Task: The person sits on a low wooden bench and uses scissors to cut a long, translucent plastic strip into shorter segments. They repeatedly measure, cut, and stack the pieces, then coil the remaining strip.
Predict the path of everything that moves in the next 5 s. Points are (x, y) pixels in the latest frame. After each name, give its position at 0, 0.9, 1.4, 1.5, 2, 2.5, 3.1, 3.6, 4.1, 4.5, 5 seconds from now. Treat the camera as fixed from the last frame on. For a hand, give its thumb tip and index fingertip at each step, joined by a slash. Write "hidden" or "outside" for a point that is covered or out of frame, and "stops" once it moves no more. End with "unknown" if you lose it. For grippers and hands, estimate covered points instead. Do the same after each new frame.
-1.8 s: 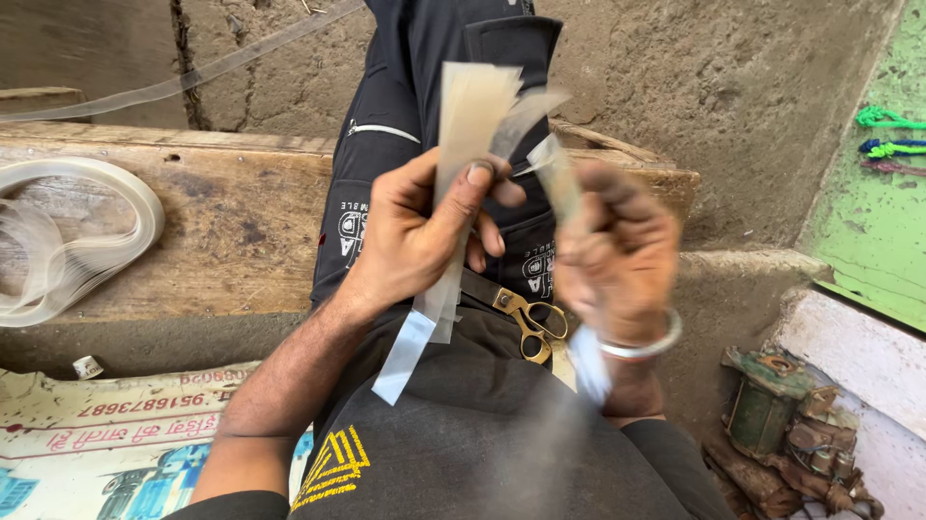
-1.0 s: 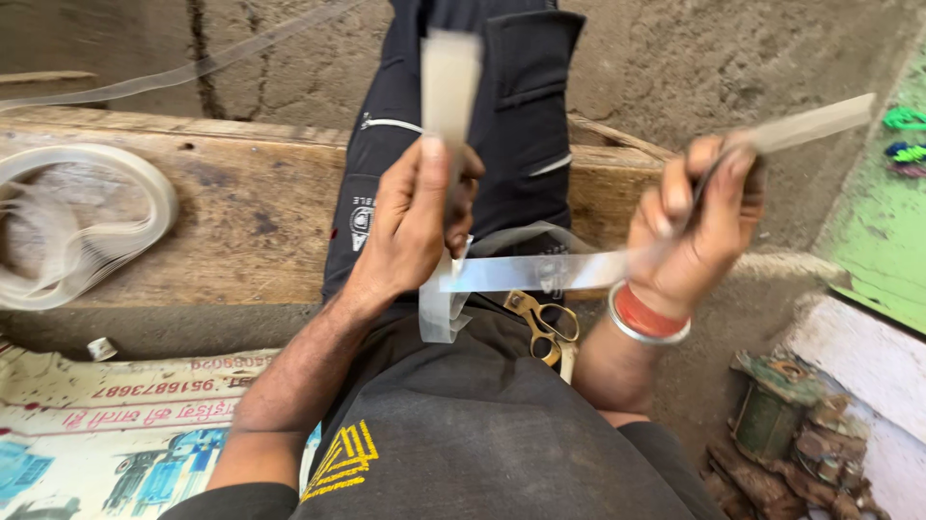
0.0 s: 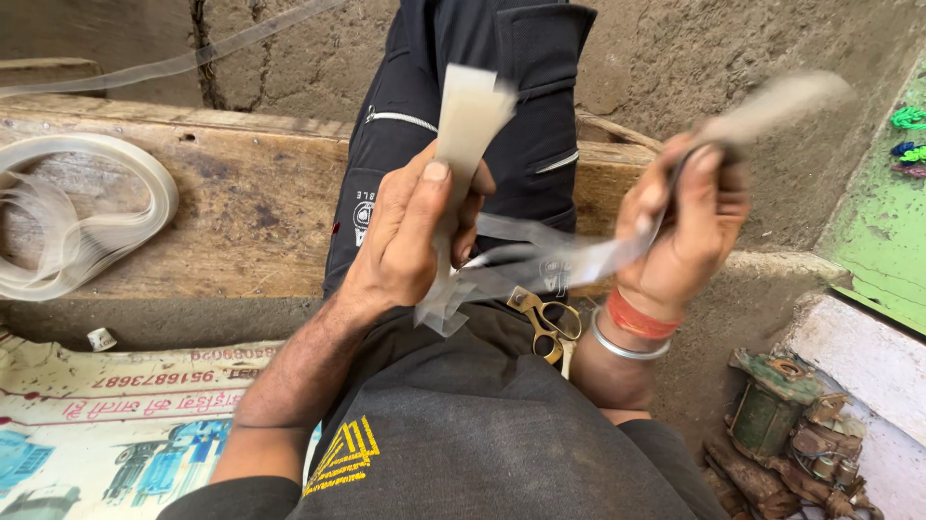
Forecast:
bundle of short translucent plastic strips: (460, 181) (459, 168) (518, 199) (518, 199) (451, 173) (502, 186) (507, 232) (516, 221) (533, 207) (546, 237) (524, 216)
left hand: (438, 164)/(485, 190) (452, 157)/(494, 170) (523, 209)/(529, 212) (528, 204)/(528, 212) (441, 146)/(477, 179) (507, 186)/(519, 174) (414, 130)/(456, 158) (498, 185)/(504, 181) (400, 124)/(443, 174) (431, 135)/(464, 149) (490, 179)/(497, 178)
right hand: (706, 158)/(682, 157) (718, 160)/(693, 150) (566, 186)/(556, 171) (579, 177)/(565, 167) (798, 164)/(783, 139) (593, 214)/(593, 175) (690, 160)/(665, 148) (547, 178)/(543, 175) (744, 154)/(729, 119) (902, 323)/(902, 308) (589, 200)/(568, 200)

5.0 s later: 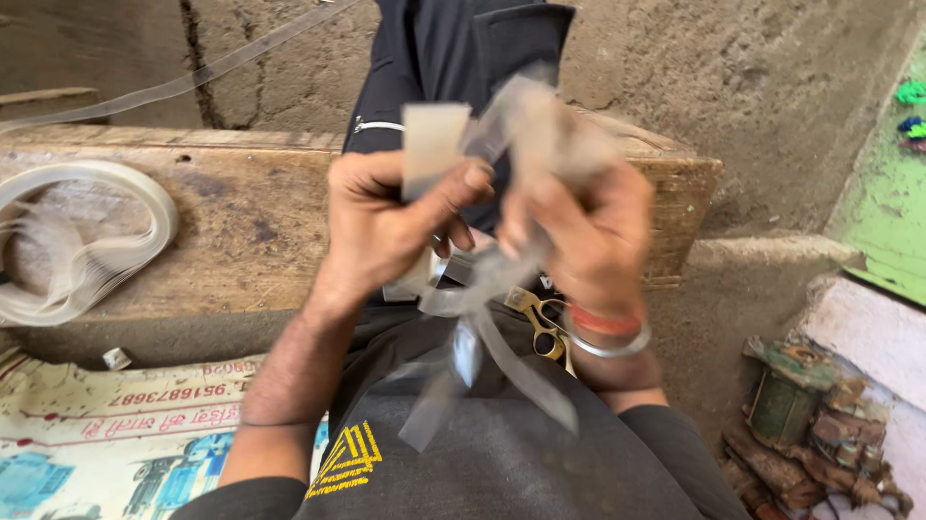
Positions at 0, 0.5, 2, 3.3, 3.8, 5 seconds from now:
bundle of short translucent plastic strips: (506, 217) (513, 259) (539, 247) (507, 240) (544, 245) (496, 226)
left hand: (469, 182)/(478, 180) (374, 138)/(426, 145) (433, 160)/(469, 149) (490, 191)/(498, 204) (354, 134)/(409, 142) (425, 156)/(454, 155)
right hand: (569, 197)/(550, 198) (589, 166)/(566, 177) (593, 156)/(562, 144) (525, 164)/(511, 162) (619, 136)/(587, 145) (506, 163)/(495, 122)

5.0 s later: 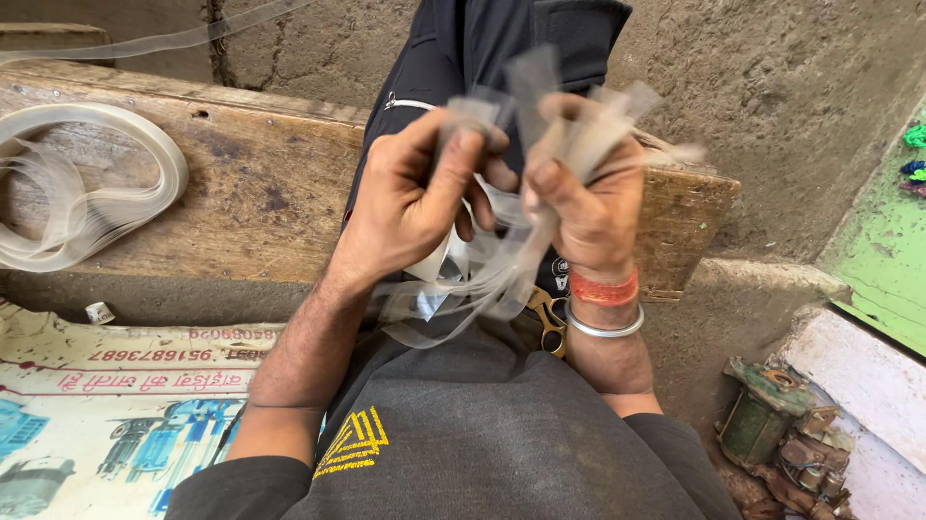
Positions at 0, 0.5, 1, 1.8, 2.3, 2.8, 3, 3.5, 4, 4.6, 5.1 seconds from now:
bundle of short translucent plastic strips: (532, 224) (527, 218) (512, 216) (513, 217) (528, 223) (512, 219) (526, 223) (505, 218) (518, 218) (507, 222) (474, 237)
left hand: (472, 144)/(498, 145) (413, 104)/(454, 128) (481, 154)/(492, 150) (474, 152)/(489, 156) (407, 99)/(445, 125) (476, 138)/(479, 166) (384, 103)/(434, 127) (476, 152)/(486, 147) (407, 145)/(451, 146) (473, 166)/(461, 100) (448, 80)/(445, 86)
right hand: (551, 161)/(543, 117) (599, 117)/(575, 126) (511, 144)/(507, 105) (511, 141)/(507, 111) (571, 121)/(551, 126) (538, 117)/(516, 117) (565, 117)/(538, 134) (505, 143)/(494, 129) (531, 145)/(527, 144) (524, 127)/(512, 135) (461, 173)/(459, 173)

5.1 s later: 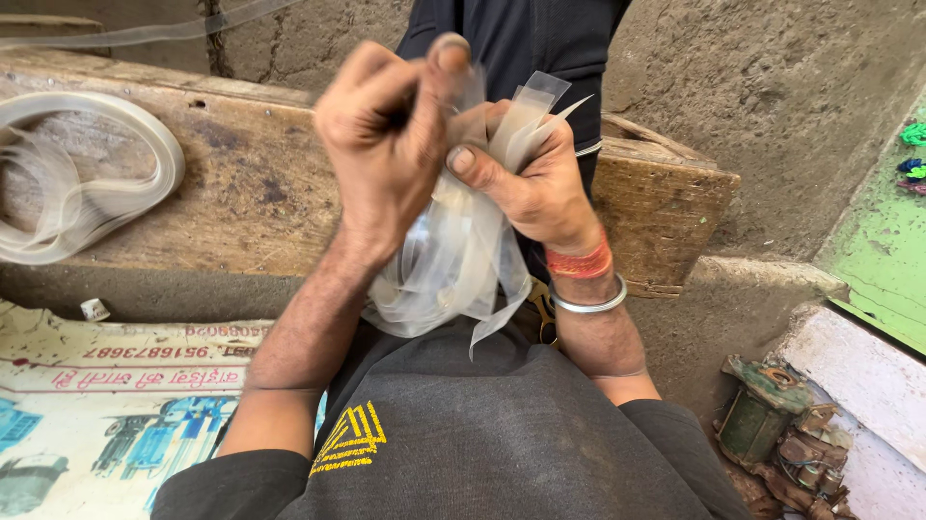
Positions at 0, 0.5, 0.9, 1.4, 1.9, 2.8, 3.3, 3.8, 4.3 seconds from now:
bundle of short translucent plastic strips: (475, 224) (507, 187) (712, 7) outside (746, 8) (641, 38) stops
long translucent plastic strip: (185, 30) (185, 30) (185, 30) (185, 30) (185, 30) (185, 30) (185, 30) outside (266, 33)
left hand: (449, 61)/(446, 69) (316, 45)/(362, 43) (152, 18)/(160, 1) outside (293, 22)/(273, 14) outside outside outside (287, 45)/(276, 39)
right hand: (462, 158)/(460, 159) (610, 89)/(590, 99) outside outside outside (564, 42)/(561, 58) (508, 57)/(504, 68) (503, 45)/(497, 55) (550, 9)/(544, 18)

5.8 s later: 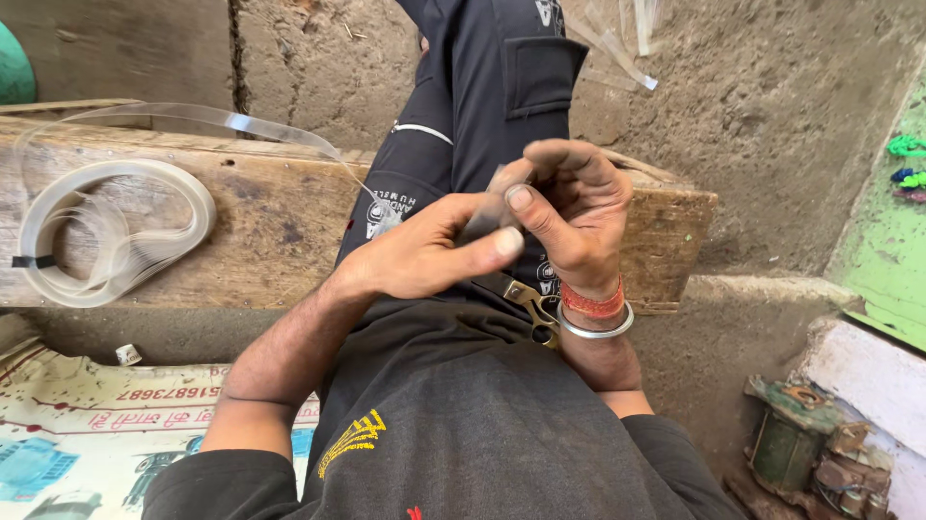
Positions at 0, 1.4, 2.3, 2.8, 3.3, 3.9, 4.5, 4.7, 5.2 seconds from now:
long translucent plastic strip: (275, 130) (342, 140) (366, 158) (360, 196) (332, 157) (465, 200) (456, 210) (463, 219) (464, 239)
left hand: (511, 240)/(513, 253) (519, 228)/(526, 222) (504, 232)/(511, 232) (479, 217)/(498, 226) (445, 142)/(471, 135) (425, 147)/(438, 102) (406, 148)/(410, 117) (407, 151)/(409, 117) (342, 181)/(389, 137)
right hand: (519, 193)/(531, 161) (539, 210)/(547, 202) (648, 144)/(665, 142) unknown

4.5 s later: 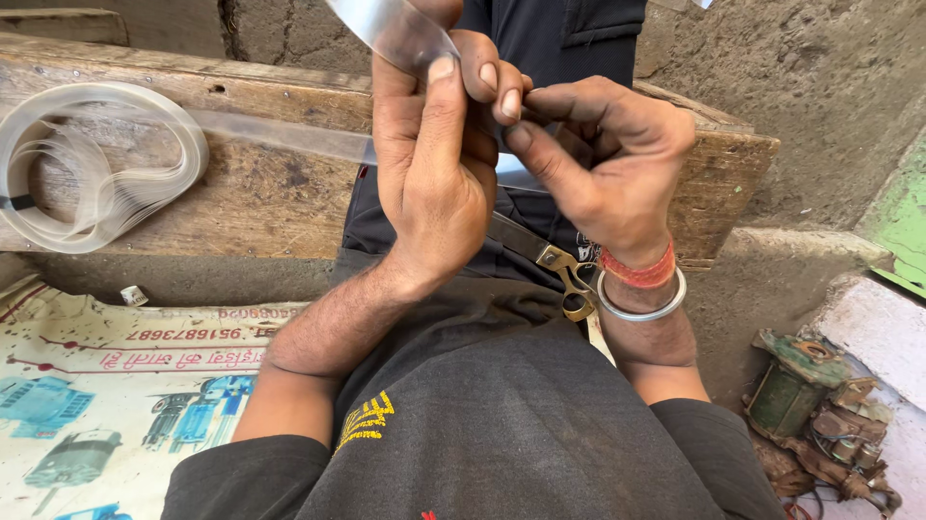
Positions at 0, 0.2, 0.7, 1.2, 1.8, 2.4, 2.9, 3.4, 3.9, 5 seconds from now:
long translucent plastic strip: (509, 162) (519, 174) (514, 198) (485, 156) (539, 74) (588, 53) (596, 100) (594, 109) (593, 106) (559, 111)
brass-handled scissors: (553, 260) (553, 260) (553, 260) (553, 260) (549, 265) (592, 317) (523, 254) (537, 246) (535, 245) (515, 229)
left hand: (439, 74)/(447, 28) (441, 77)/(446, 28) (361, 118)/(424, 57) (331, 33)/(378, 132) (356, 1)/(401, 92) (385, 11)/(431, 101) (410, 68)/(447, 141) (418, 92)/(449, 159) (430, 79)/(454, 151) outside/(463, 81)
right hand: (521, 129)/(533, 99) (525, 125)/(533, 107) (525, 142)/(525, 127) (506, 141)/(509, 126) (570, 303)/(575, 279) (558, 378)/(573, 343) (474, 327)/(478, 273) (463, 322)/(471, 284) (459, 318)/(470, 273) (458, 287)/(490, 276)

